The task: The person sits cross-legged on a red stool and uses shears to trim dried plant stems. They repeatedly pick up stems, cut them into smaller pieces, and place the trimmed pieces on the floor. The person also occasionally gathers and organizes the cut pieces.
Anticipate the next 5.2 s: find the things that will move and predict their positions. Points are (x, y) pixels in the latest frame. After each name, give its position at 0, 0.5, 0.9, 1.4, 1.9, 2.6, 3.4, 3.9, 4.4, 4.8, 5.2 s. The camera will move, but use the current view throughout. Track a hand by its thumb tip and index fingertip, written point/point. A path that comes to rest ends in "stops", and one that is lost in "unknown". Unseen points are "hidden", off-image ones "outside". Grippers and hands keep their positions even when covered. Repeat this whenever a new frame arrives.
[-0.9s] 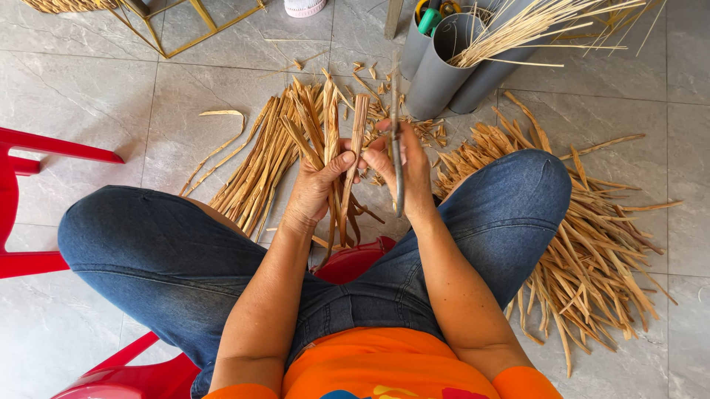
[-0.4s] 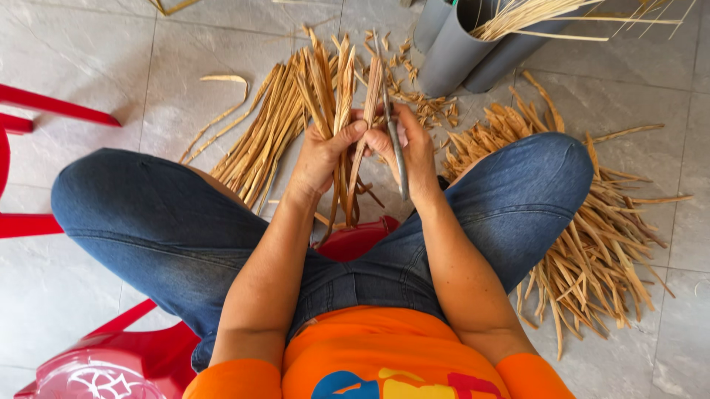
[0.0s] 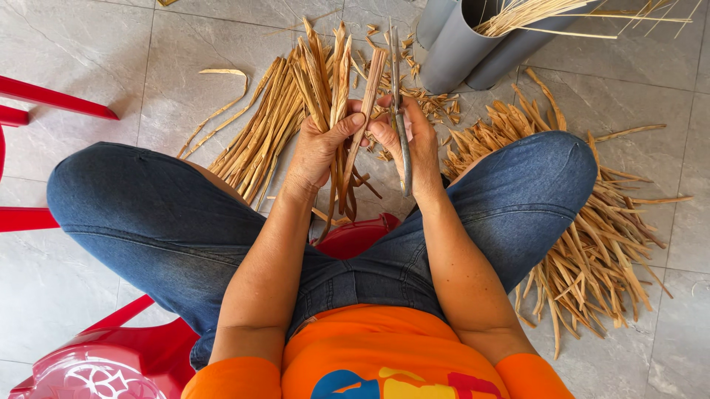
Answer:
metal shears: (398, 111) (412, 105) (412, 98) (410, 95) (412, 96) (462, 83) (438, 96) (445, 87) (420, 87) (413, 86) (406, 91)
bunch of dried plant stems: (335, 124) (263, 88) (274, 100) (281, 108) (308, 87) (371, 99) (376, 103) (346, 75) (204, 107) (277, 121) (285, 111)
left hand: (358, 116)/(362, 107) (279, 53)/(278, 47) unknown
right hand: (373, 124)/(379, 103) (384, 121)/(392, 99) (387, 113)/(394, 94) (389, 105)/(393, 96) (392, 103)/(395, 97) (433, 91)/(451, 70) (411, 102)/(423, 81) (421, 98)/(420, 93) (403, 97)/(401, 91) (397, 94)/(395, 90) (389, 99)/(390, 95)

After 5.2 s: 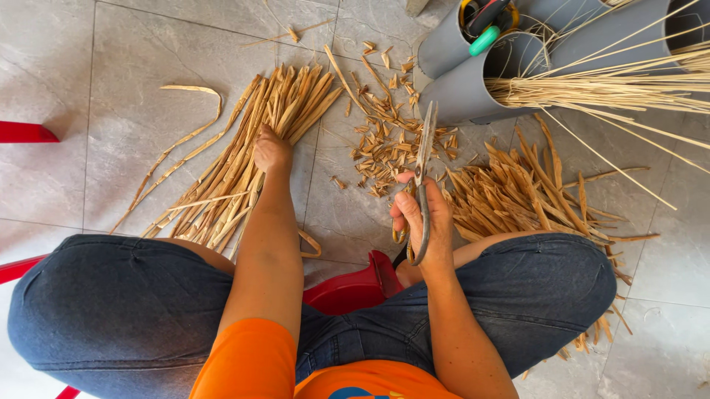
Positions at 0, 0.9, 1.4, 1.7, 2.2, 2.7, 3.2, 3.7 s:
metal shears: (419, 182) (435, 180) (465, 199) (454, 201) (439, 206) (434, 211) (442, 187) (420, 189)
bunch of dried plant stems: (270, 142) (355, 158) (381, 208) (376, 207) (367, 225) (362, 220) (384, 199) (392, 188)
left hand: (282, 136)/(268, 131) (380, 163)/(371, 144) (398, 230)/(387, 208) (391, 229)/(377, 211) (400, 231)/(392, 223) (396, 228)/(388, 219) (401, 211)/(387, 175) (417, 216)/(409, 184)
right hand: (401, 192)/(399, 180) (404, 197)/(439, 166) (431, 216)/(465, 181) (421, 223)/(451, 181) (413, 223)/(429, 199) (408, 224)/(415, 204) (405, 218)/(429, 171) (388, 214)/(409, 179)

